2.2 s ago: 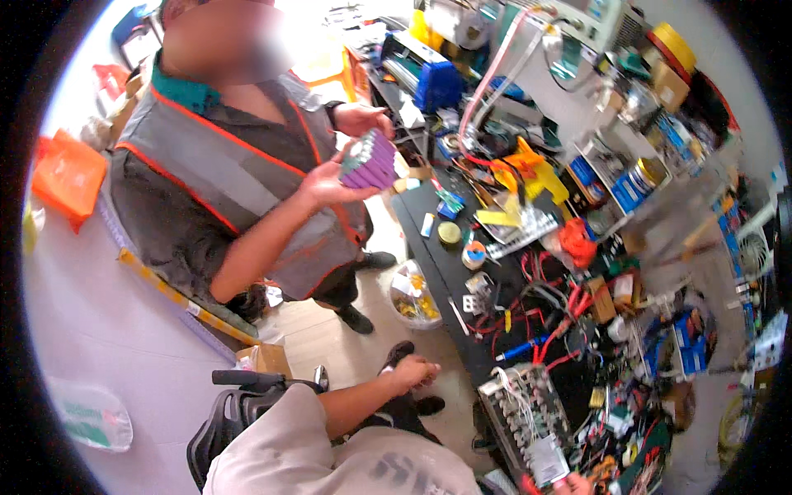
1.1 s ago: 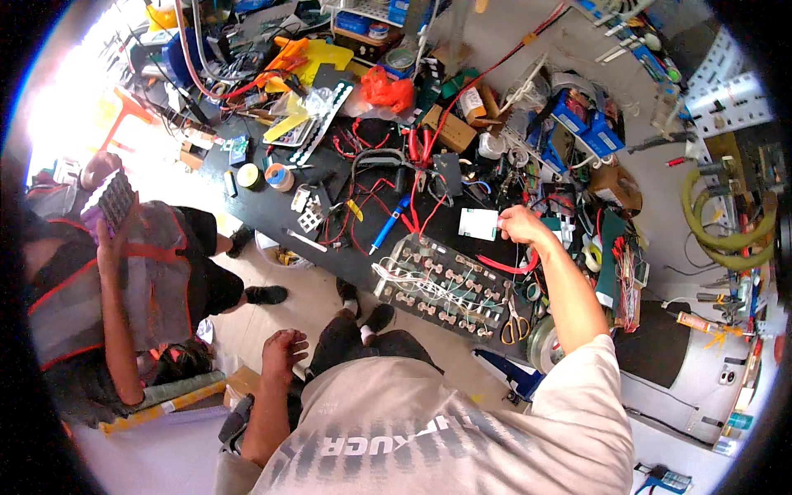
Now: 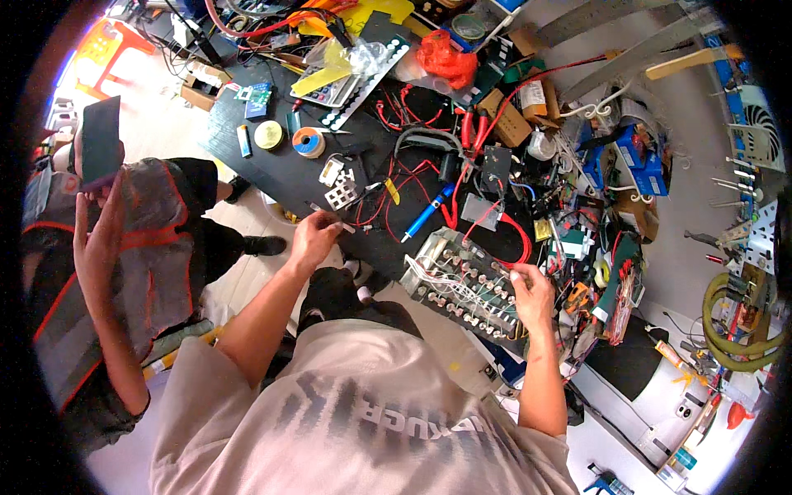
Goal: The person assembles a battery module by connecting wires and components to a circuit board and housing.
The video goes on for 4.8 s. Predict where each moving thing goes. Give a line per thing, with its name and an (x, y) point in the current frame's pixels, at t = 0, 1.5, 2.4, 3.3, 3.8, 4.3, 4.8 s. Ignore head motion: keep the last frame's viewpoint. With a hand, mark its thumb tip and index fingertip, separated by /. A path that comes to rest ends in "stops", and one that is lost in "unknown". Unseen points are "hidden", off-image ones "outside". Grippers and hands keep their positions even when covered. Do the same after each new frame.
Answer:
black and silver BMS board with blue wire: (495, 168) (495, 168) (495, 168) (493, 169) (521, 201) (501, 228) (501, 220)
left hand: (340, 224)/(338, 222) (329, 189)/(333, 190) (346, 192)/(349, 194) (305, 265)/(307, 266) (513, 238)/(521, 246) (509, 229)/(512, 240) (501, 239)/(498, 250)
right hand: (514, 274)/(517, 268) (488, 314)/(492, 305) (466, 322)/(476, 312) (528, 191)/(529, 186) (537, 215)/(533, 206) (520, 222)/(515, 221) (501, 227)/(504, 235)

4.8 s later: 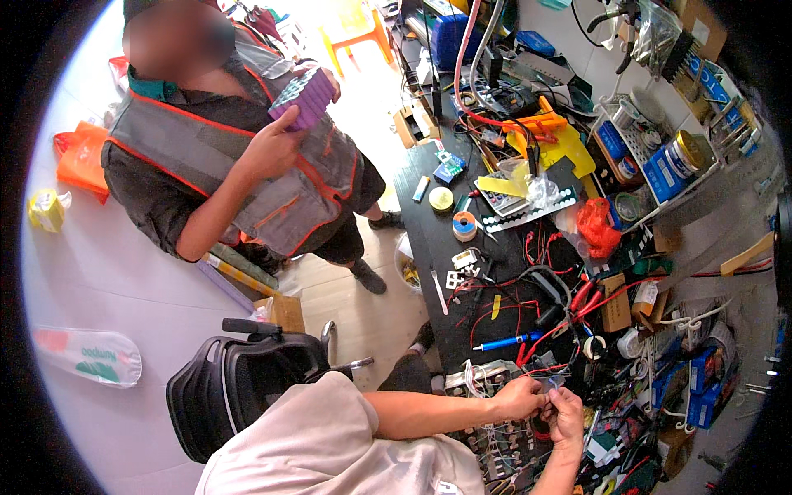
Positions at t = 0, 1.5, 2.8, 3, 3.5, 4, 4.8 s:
black and silver BMS board with blue wire: (559, 379) (582, 376) (571, 392) stops
left hand: (548, 398)/(539, 406) (550, 406)/(553, 409) (564, 395)/(558, 394) (559, 378)/(558, 384) (560, 388)/(560, 384) (561, 387)/(560, 385) (569, 404)/(574, 381)
right hand: (555, 390)/(553, 398) (569, 399)/(568, 412) (577, 392)/(580, 382) (567, 392)/(566, 389) (573, 387)/(568, 393) (572, 390)/(568, 395) (586, 390)/(584, 391)

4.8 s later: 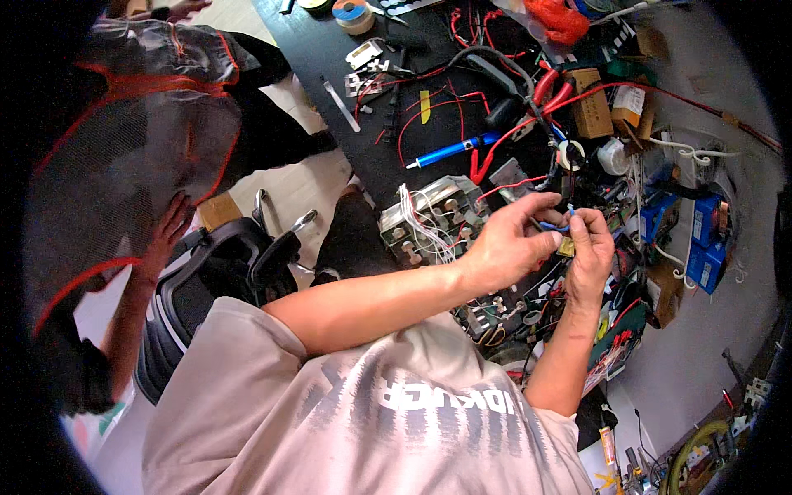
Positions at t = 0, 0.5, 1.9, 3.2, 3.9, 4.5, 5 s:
black and silver BMS board with blue wire: (552, 220) (545, 232) (526, 235) (537, 216) (535, 199) stops
left hand: (558, 238)/(558, 203) (538, 250)/(548, 214) (524, 250)/(529, 243) (531, 235)/(529, 223) (392, 232)/(387, 213) (389, 252)/(394, 237) (379, 264)/(390, 245)
right hand: (577, 217)/(573, 217) (560, 235)/(557, 231) (538, 255)/(543, 249) (548, 232)/(551, 228) (509, 249)/(516, 231) (409, 266)/(418, 238) (405, 279)/(415, 236)

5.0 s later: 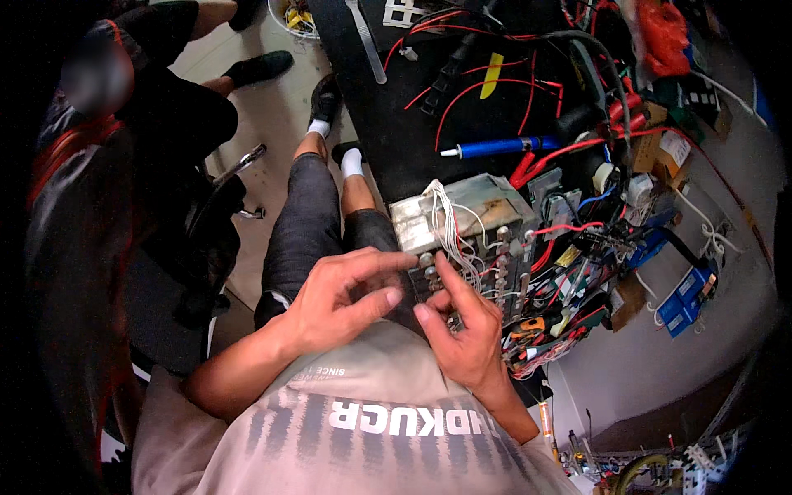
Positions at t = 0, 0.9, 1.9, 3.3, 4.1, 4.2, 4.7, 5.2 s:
left hand: (397, 298)/(406, 264) (385, 298)/(409, 271) (307, 255)/(320, 237) (380, 266)/(422, 232) (399, 255)/(411, 217) (396, 255)/(409, 217) (394, 249)/(416, 212) (394, 256)/(412, 221)
right hand: (422, 310)/(440, 256) (445, 304)/(456, 291) (441, 265)/(447, 263) (421, 357)/(432, 348) (400, 330)/(436, 314) stops

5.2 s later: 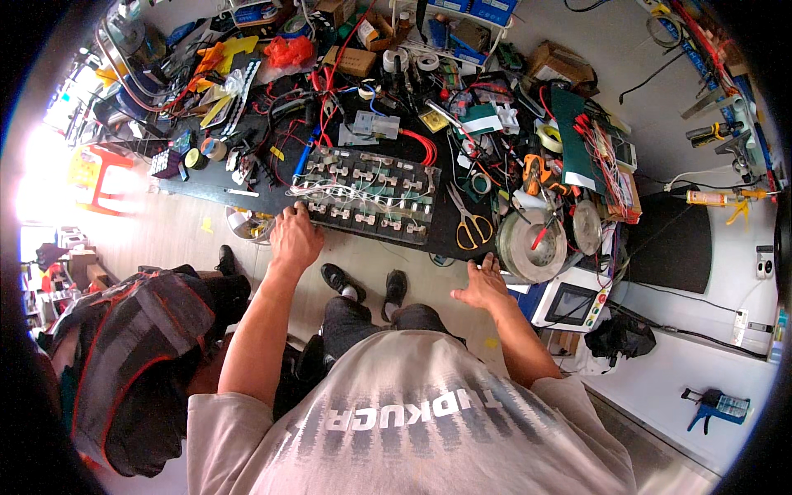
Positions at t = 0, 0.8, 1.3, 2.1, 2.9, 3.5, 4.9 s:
left hand: (316, 230)/(298, 209) (318, 232)/(297, 201) (314, 240)/(297, 202) (311, 250)/(299, 205) (313, 245)/(298, 204) (315, 242)/(295, 204) (319, 241)/(296, 203)
right hand: (454, 294)/(475, 260) (458, 211)/(461, 210) (452, 181)/(459, 184) (446, 181)/(459, 184) (473, 227)/(482, 232) (452, 267)/(463, 248) (436, 219)/(437, 189)

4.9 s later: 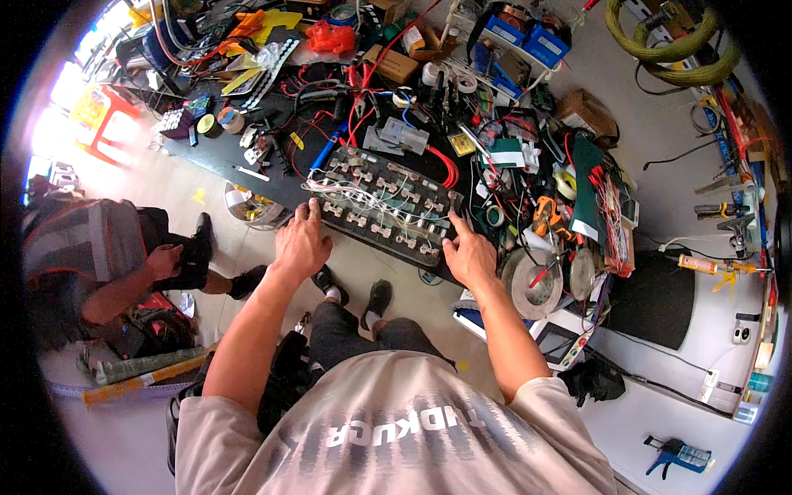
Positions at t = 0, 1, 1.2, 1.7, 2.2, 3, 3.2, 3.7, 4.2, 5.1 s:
right hand: (447, 243)/(453, 213) (451, 241)/(456, 239) (455, 271)/(463, 259) (434, 307)/(447, 286) (434, 311)/(447, 289) (433, 312)/(447, 286) (432, 313)/(446, 287) (438, 293)/(450, 276) (430, 270)/(444, 238) (402, 315)/(427, 261)

